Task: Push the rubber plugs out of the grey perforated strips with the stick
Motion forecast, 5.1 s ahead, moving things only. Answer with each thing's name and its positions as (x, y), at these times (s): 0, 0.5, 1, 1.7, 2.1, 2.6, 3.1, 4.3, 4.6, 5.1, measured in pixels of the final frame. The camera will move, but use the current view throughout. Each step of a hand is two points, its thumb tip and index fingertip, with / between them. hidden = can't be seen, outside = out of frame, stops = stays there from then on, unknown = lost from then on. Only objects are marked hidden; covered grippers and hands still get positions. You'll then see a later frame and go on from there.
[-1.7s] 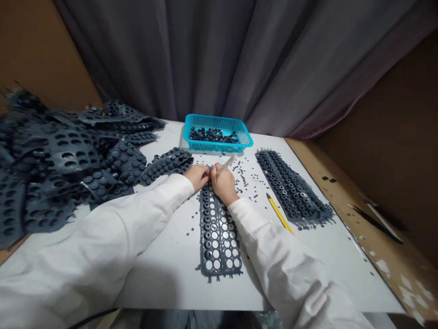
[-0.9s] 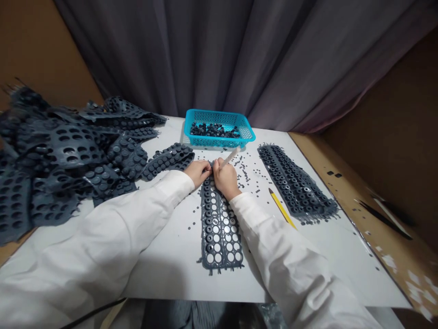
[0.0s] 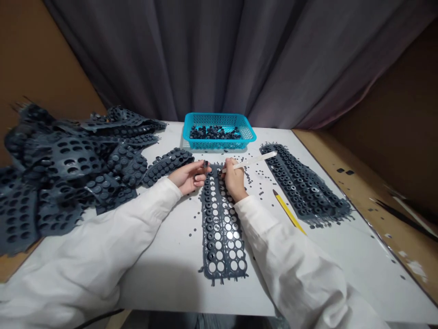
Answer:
white stick tool: (250, 162) (250, 161) (248, 161) (237, 163) (234, 163) (231, 163) (233, 162) (231, 164) (239, 163) (235, 164)
small dark rubber plug: (206, 164) (213, 172) hidden hidden hidden hidden hidden hidden hidden hidden
left hand: (205, 161)/(208, 165) (215, 160)/(216, 177) (210, 117)/(207, 119) (210, 174)/(215, 171) (212, 175)/(214, 174) (212, 173)/(213, 173) (211, 174)/(212, 173) (208, 158)/(208, 158) (202, 157)/(209, 152) (212, 172)/(215, 168)
right hand: (229, 158)/(226, 169) (228, 158)/(226, 170) (227, 158)/(224, 170) (224, 158)/(224, 169) (219, 160)/(218, 171) (217, 162)/(216, 171) (217, 162)/(216, 170) (217, 162)/(217, 171) (221, 157)/(220, 167) (217, 159)/(218, 168)

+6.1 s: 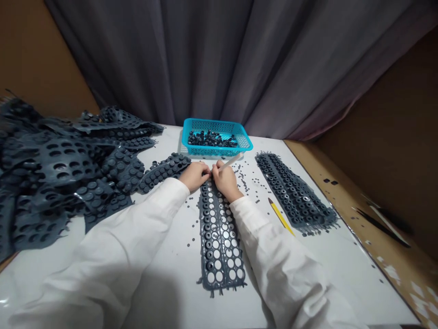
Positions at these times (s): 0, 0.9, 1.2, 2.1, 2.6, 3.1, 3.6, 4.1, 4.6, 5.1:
white stick tool: (229, 164) (280, 154) (328, 156) (351, 169) (416, 175) (399, 174) (361, 168) (354, 166) (357, 175) (355, 175)
small dark rubber plug: (211, 169) (221, 154) (235, 156) (226, 148) (238, 166) (238, 165) (236, 163) (233, 163) (228, 155) (228, 154)
left hand: (209, 175)/(209, 177) (225, 159)/(222, 153) (239, 164)/(238, 152) (229, 152)/(226, 149) (242, 172)/(243, 164) (241, 168)/(243, 164) (237, 167)/(240, 166) (234, 167)/(236, 163) (229, 159)/(230, 152) (229, 158)/(231, 149)
right hand: (214, 165)/(214, 171) (244, 137)/(243, 148) (262, 137)/(262, 129) (271, 144)/(271, 143) (279, 173)/(282, 171) (272, 173)/(272, 170) (264, 170)/(265, 168) (261, 165)/(263, 164) (259, 159)/(258, 158) (254, 165)/(256, 162)

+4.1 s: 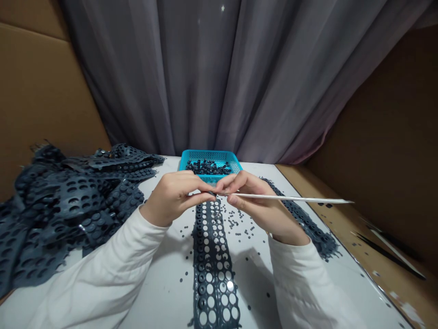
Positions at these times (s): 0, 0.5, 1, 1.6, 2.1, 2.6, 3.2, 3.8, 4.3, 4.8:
small dark rubber plug: (214, 195) (212, 187) stops
left hand: (214, 198)/(217, 194) (212, 191)/(213, 184) (212, 190)/(214, 182) (211, 189)/(213, 175) (211, 188)/(214, 175) (210, 189)/(214, 173) (212, 189)/(214, 171) (214, 192)/(215, 175) stops
right hand: (229, 198)/(231, 197) (229, 192)/(228, 192) (226, 197)/(227, 195) (225, 194)/(225, 193) (224, 194)/(224, 194) (226, 193)/(227, 193) (226, 196)/(227, 194) (225, 192)/(226, 192) (225, 191)/(226, 191) (226, 190)/(227, 188)

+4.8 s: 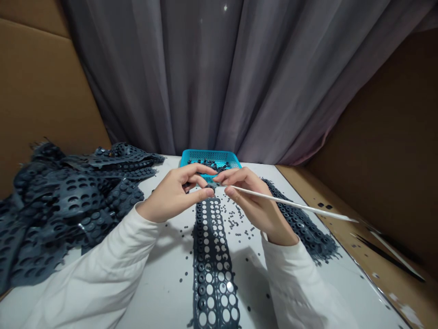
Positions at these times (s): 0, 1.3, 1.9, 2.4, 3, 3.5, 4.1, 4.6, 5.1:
white stick tool: (289, 202) (283, 198) (292, 178) (222, 197) (222, 198) (216, 202) (213, 207) stops
left hand: (215, 190)/(215, 175) (210, 184)/(211, 174) (209, 160)/(208, 160) (197, 204)/(202, 202) (199, 202)/(201, 201) (199, 202)/(200, 203) (198, 202)/(201, 203) (198, 200)/(200, 203) (196, 195)/(197, 197)
right hand: (226, 189)/(226, 188) (226, 184)/(226, 183) (255, 166)/(255, 168) (213, 187)/(212, 197) (209, 191)/(209, 202) (203, 195)/(205, 203) stops

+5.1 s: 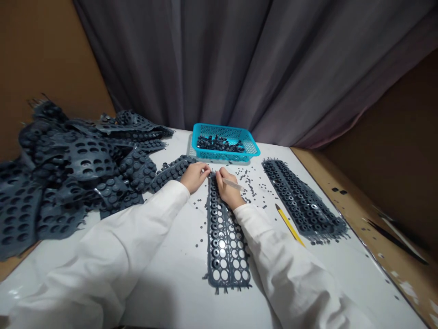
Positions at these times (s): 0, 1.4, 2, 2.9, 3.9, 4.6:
white stick tool: (229, 183) (242, 177) (239, 177) (226, 170) (228, 170) (249, 172)
left hand: (209, 170)/(210, 173) (204, 180)/(216, 166) (211, 183)/(217, 180) (212, 182)/(212, 183) (211, 178)/(213, 180) (215, 169)/(218, 168)
right hand: (217, 172)/(217, 179) (224, 169)/(224, 180) (222, 170)/(223, 181) (214, 171)/(213, 176) (215, 172)/(216, 175) (229, 165)/(227, 175)

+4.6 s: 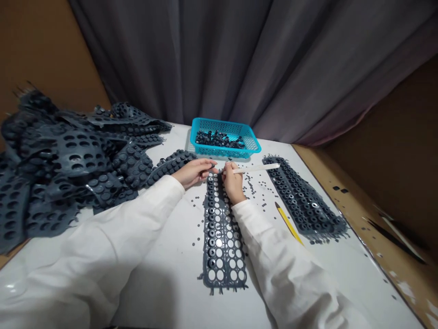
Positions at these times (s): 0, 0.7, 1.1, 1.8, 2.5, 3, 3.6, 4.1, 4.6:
white stick tool: (250, 169) (250, 169) (240, 164) (234, 168) (232, 166) (233, 165) (233, 165) (241, 162) (241, 176)
left hand: (213, 166)/(217, 165) (215, 164)/(219, 169) (210, 168)/(211, 170) (209, 184)/(208, 184) (210, 182)/(207, 184) (211, 182)/(208, 185) (207, 167)/(208, 168) (209, 179)/(208, 184) (209, 180)/(213, 185)
right hand: (229, 162)/(226, 173) (227, 163)/(224, 174) (220, 167)/(224, 178) (215, 171)/(216, 180) (214, 171)/(217, 181) (214, 171)/(218, 181) (214, 171)/(218, 181) (217, 167)/(223, 173) (232, 169)/(229, 182)

